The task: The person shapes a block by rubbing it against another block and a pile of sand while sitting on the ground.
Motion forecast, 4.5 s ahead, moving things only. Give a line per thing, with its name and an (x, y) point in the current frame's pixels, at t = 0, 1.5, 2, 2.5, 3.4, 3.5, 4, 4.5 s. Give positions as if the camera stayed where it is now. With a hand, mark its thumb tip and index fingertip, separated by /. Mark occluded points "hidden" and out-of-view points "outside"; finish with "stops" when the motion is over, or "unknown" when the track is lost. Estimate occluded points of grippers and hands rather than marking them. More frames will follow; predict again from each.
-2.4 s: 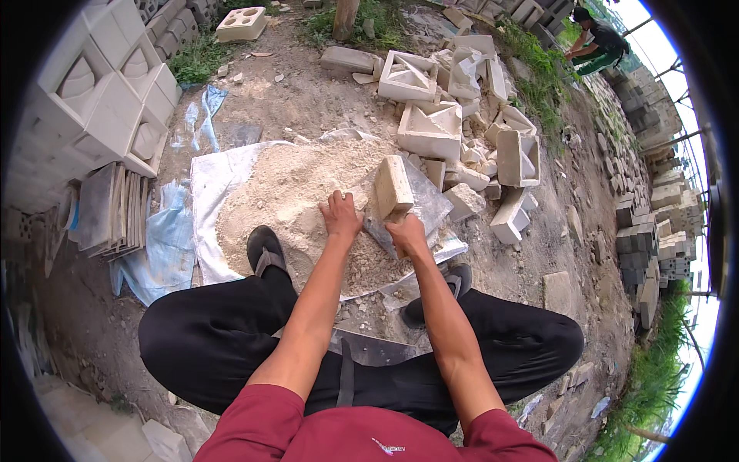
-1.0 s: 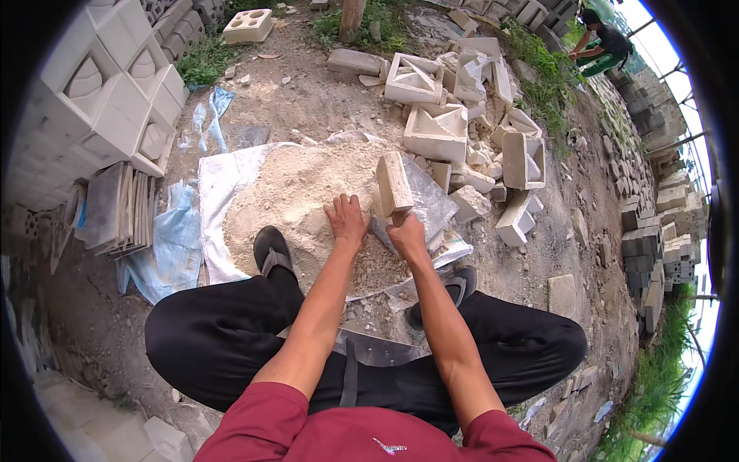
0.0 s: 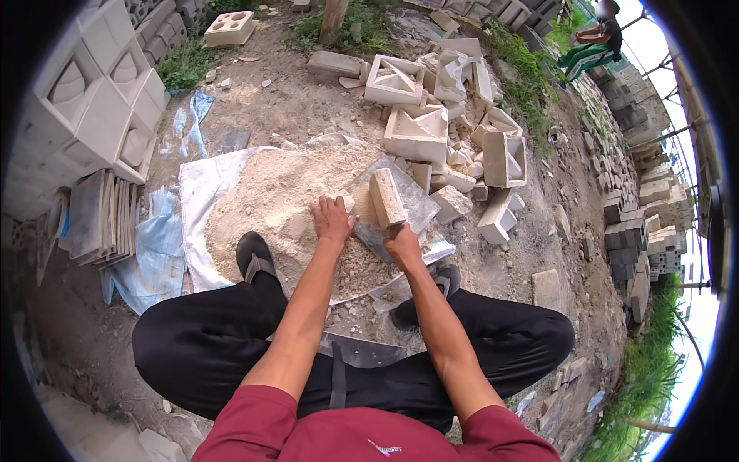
wooden block mallet: (387, 200) (371, 191) (387, 183) (376, 193) (425, 197) (426, 200) (347, 203) (449, 201)
small pale block fragment: (346, 203) (318, 187) (327, 194) (320, 192) (319, 187) (305, 189) (296, 182) (326, 187)
left hand: (353, 220)/(339, 202) (332, 193)/(308, 191) (344, 201)/(318, 197) (337, 198)/(312, 198) (330, 194)/(308, 193) (321, 193)/(300, 193) (308, 183)/(287, 188) (338, 191)/(315, 189)
right hand: (391, 237)/(404, 228) (370, 229)/(381, 225) (376, 223)/(389, 218) (370, 235)/(386, 228) (409, 228)/(420, 232) (411, 230)/(422, 234) (349, 241)/(364, 235) (426, 221)/(432, 227)

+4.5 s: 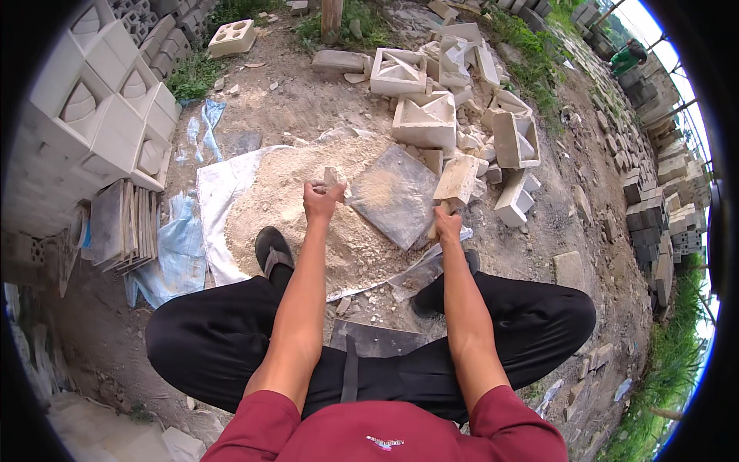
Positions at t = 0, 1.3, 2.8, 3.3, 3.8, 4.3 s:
wooden block mallet: (456, 182) (411, 125) (412, 188) (420, 189) (409, 188) (391, 181)
small pale block fragment: (330, 179) (305, 165) (367, 193) (365, 201) stops
square grey slab: (396, 195) (366, 181) (392, 190) stops
left hand: (341, 182)/(320, 182) (310, 162)/(294, 168) (376, 206)/(351, 188) (374, 215)/(351, 193) stops
right hand: (434, 205)/(442, 211) (398, 176)/(417, 154) (402, 224)/(418, 219) (403, 221)/(420, 213) (406, 224)/(419, 214) (395, 222)/(405, 213)

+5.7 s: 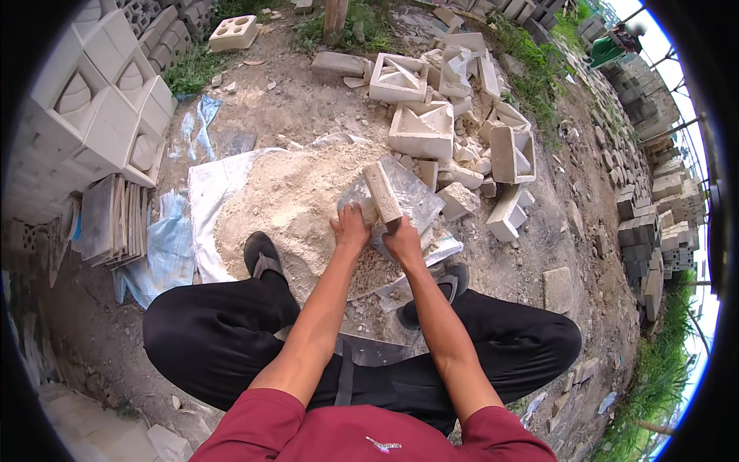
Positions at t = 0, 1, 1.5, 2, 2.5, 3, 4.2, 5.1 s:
wooden block mallet: (382, 194) (394, 195) (421, 199) (411, 173) (392, 186) (394, 191) (390, 190) (387, 188)
right hand: (387, 228)/(401, 219) (393, 232)/(404, 223) (413, 237)/(429, 232) (398, 216)/(409, 211) (394, 228)/(405, 217) (391, 232)/(403, 221) (389, 230)/(400, 221) (381, 230)/(394, 223)

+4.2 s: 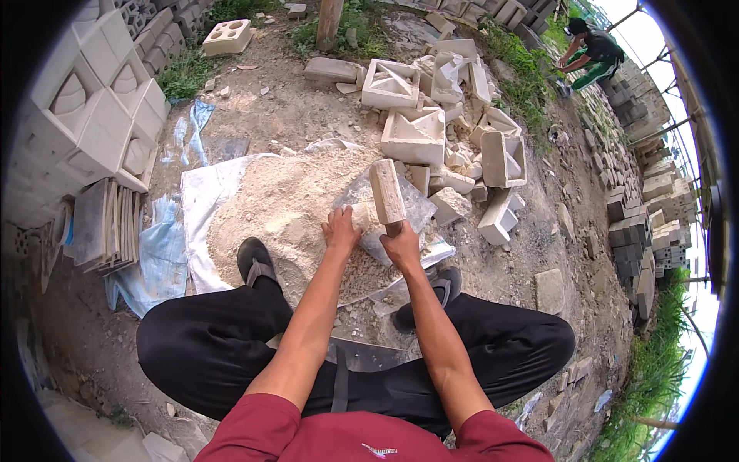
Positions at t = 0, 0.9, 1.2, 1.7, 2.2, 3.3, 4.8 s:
wooden block mallet: (387, 194) (384, 192) (381, 199) (384, 197) (384, 188) (380, 202) (392, 180)
right hand: (386, 235)/(397, 226) (378, 235)/(391, 227) (377, 240)/(389, 233) (378, 231)/(388, 235) (376, 224)/(388, 225) (377, 231)/(389, 232) (382, 220)/(394, 221)

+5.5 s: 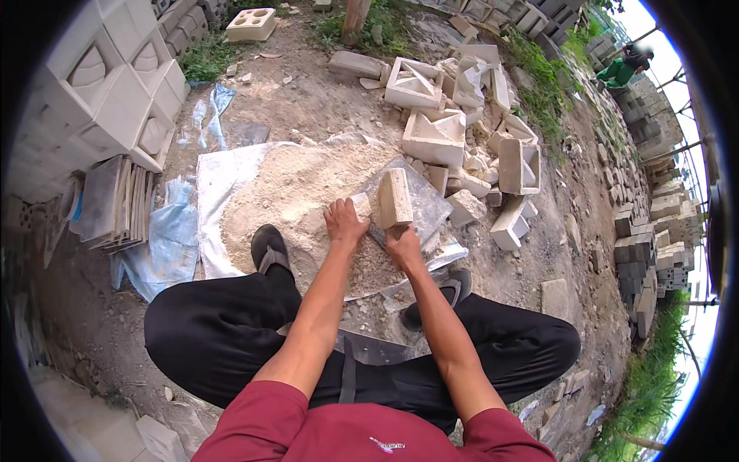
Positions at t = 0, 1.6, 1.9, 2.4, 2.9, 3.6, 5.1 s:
wooden block mallet: (395, 199) (419, 207) (382, 195) (412, 198) (395, 191) (382, 197) (395, 189)
right hand: (389, 229)/(402, 228) (402, 237)/(418, 235) (380, 232)/(393, 223) (403, 229)/(419, 229) (387, 222)/(401, 223) (378, 228)/(395, 224) (385, 218)/(399, 223)

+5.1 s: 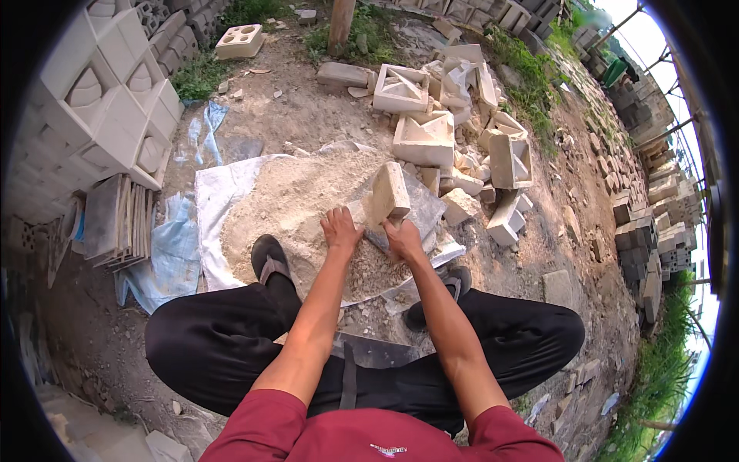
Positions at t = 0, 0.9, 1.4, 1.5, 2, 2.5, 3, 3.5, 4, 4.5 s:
wooden block mallet: (390, 193) (380, 191) (381, 191) (383, 201) (370, 201) (374, 198) (380, 196) (415, 207) stops
small pale block fragment: (356, 213) (356, 213) (353, 212) (356, 212) (344, 207) (342, 209) (345, 208) (378, 213) stops
left hand: (363, 226)/(344, 210) (363, 227)/(347, 211) (360, 229)/(344, 212) (362, 228)/(346, 210) (353, 216)/(330, 200) (353, 220)/(330, 203) (354, 222)/(332, 202) (382, 229)/(366, 199) (385, 229)/(365, 206) (377, 228)/(362, 209)
right hand: (382, 222)/(397, 227) (379, 221)/(394, 221) (378, 224)/(395, 222) (381, 232)/(398, 232) (368, 232)/(386, 230) (373, 229)/(390, 227) (379, 223)/(392, 233) (405, 237)/(422, 235) (405, 236)/(421, 234) (403, 238)/(416, 233)

